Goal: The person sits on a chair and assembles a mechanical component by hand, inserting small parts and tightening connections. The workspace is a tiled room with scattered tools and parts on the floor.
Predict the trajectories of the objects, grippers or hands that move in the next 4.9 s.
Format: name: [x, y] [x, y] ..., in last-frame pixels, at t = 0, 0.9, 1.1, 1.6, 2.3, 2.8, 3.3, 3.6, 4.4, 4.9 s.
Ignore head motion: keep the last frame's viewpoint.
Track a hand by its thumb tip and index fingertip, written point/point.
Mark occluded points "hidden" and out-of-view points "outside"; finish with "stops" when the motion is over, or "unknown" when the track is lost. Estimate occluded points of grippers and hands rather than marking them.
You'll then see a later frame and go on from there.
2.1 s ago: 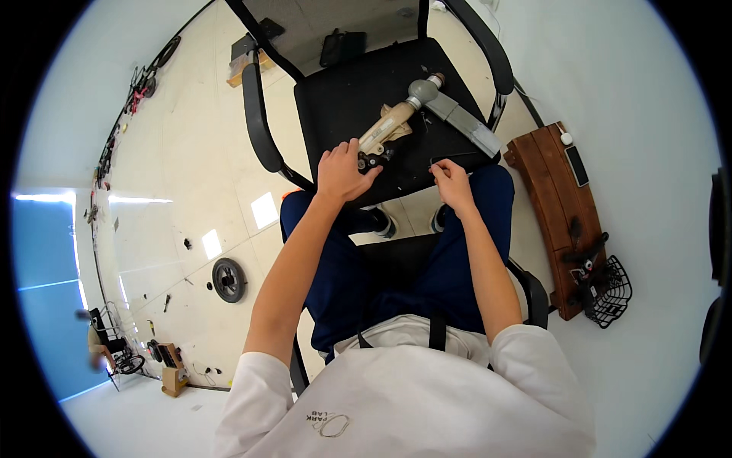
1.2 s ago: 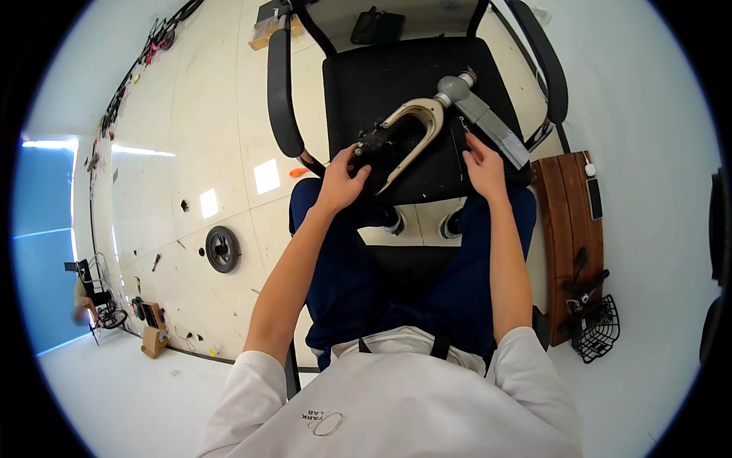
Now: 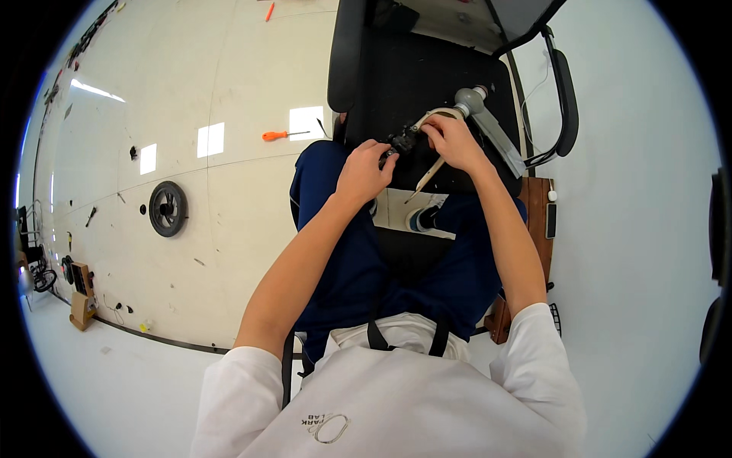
black hex key: [421, 129] [413, 125] [414, 126] [410, 128] [437, 113] [428, 116] [422, 129] [428, 124] [423, 143] [419, 157]
left hand: [395, 156]/[388, 148] [393, 156]/[389, 149] [394, 156]/[390, 149] [394, 161]/[391, 157] [395, 165]/[384, 145] [412, 155]/[400, 138] [427, 161]/[406, 145] [423, 150]/[410, 131] [423, 162]/[415, 139] [422, 155]/[413, 131]
right hand: [426, 128]/[424, 128] [417, 125]/[416, 123] [417, 127]/[419, 127] [414, 135]/[416, 128] [461, 100]/[465, 99] [444, 89]/[439, 94] [430, 94]/[440, 100] [443, 93]/[457, 102] [357, 134]/[373, 143] [416, 188]/[437, 149]

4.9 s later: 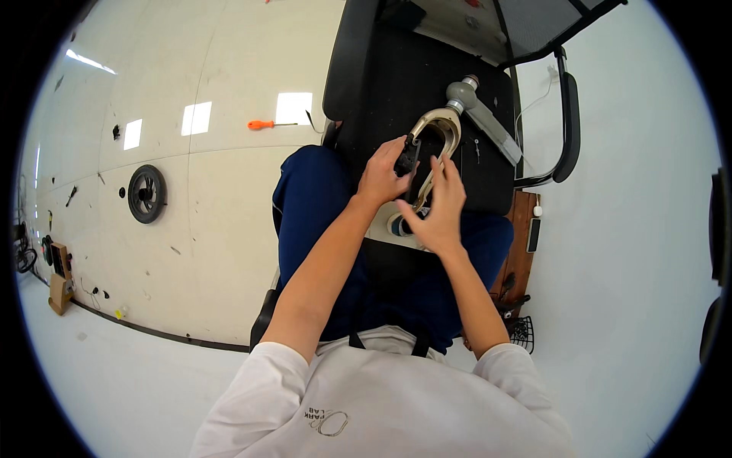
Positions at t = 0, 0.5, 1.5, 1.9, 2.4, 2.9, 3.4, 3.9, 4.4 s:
right hand: [405, 201]/[432, 162] [428, 92]/[422, 90] [376, 161]/[381, 149] [442, 87]/[443, 86] [428, 190]/[432, 192] [364, 146]/[373, 136] [431, 80]/[441, 86] [469, 110]/[472, 111] [460, 124]/[466, 111]

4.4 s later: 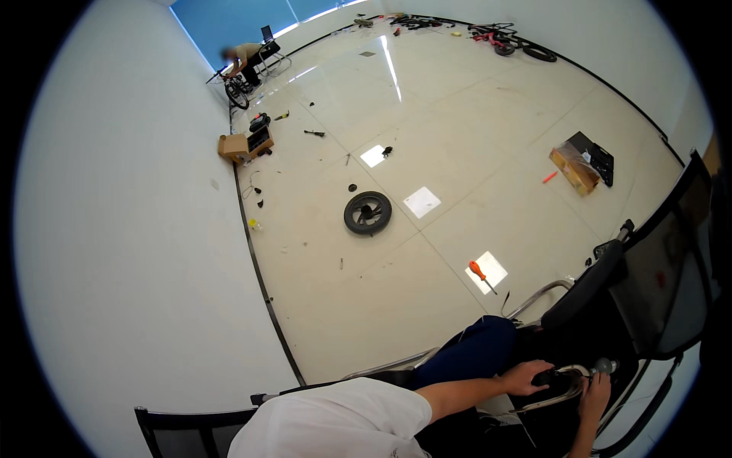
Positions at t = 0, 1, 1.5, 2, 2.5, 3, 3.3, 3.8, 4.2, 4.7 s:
black hex key: hidden [565, 380] [559, 372] [547, 374] [532, 376] [535, 388] [545, 392] [567, 379] [548, 361] [553, 385]
right hand: [584, 382]/[595, 375] [583, 386]/[575, 393] [591, 365]/[587, 368] [538, 338]/[541, 342] [530, 405]/[541, 399] [512, 406]/[516, 403] [525, 418]/[534, 408] [594, 375]/[593, 370] [525, 350]/[524, 346] [545, 413]/[551, 405]

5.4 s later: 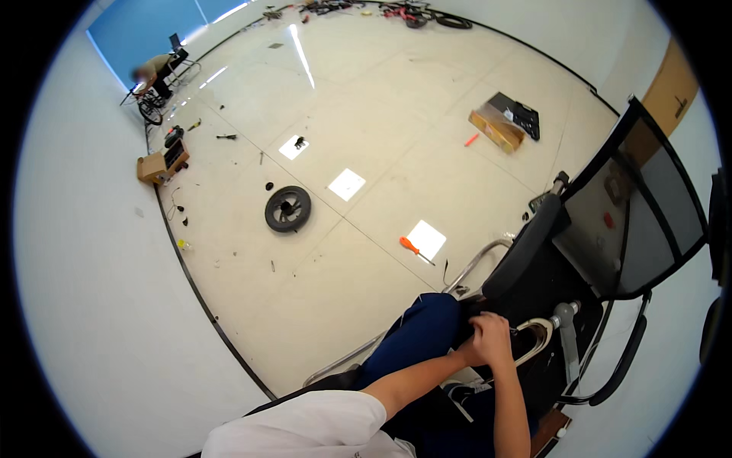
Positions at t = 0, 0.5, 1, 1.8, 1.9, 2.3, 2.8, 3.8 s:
black hex key: [520, 344] [523, 342] hidden hidden hidden [523, 340] [502, 335] hidden
left hand: [497, 356]/[503, 336] [505, 343]/[505, 324] [505, 351]/[508, 330] [501, 345]/[507, 324] [503, 345]/[506, 322] [507, 344]/[507, 322] [498, 339]/[506, 315] [504, 342]/[508, 320]
right hand: [477, 328]/[473, 323] [532, 368]/[529, 360] [522, 304]/[534, 278] [483, 340]/[489, 337] [497, 355]/[501, 353] [526, 358]/[525, 353] [484, 358]/[490, 342] [544, 344]/[538, 356]

